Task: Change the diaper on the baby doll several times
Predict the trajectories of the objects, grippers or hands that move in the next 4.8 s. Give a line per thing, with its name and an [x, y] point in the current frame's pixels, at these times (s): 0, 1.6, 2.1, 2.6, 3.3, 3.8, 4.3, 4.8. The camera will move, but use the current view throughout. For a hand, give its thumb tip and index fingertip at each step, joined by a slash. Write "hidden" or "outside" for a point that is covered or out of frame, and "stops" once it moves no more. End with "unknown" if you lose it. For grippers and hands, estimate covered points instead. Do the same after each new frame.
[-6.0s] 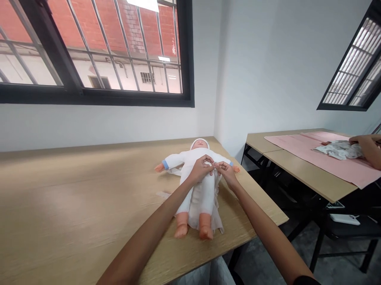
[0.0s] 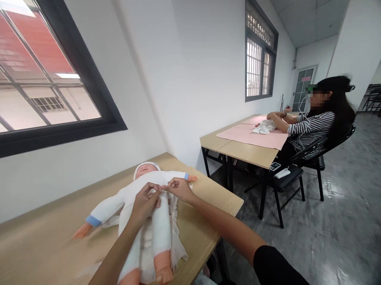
white diaper: [150, 239] [147, 241] [143, 223] [141, 197] [144, 199] [144, 202] [145, 202] [129, 209]
baby doll in white suit: [146, 203] [134, 207] [130, 205] [125, 207] stops
right hand: [161, 189]/[170, 188] [173, 230]/[166, 236] [171, 212]/[167, 214] [165, 184]/[164, 184] [162, 184]/[164, 181] [165, 185]/[168, 184] [170, 179]/[175, 181] [188, 152]/[178, 149]

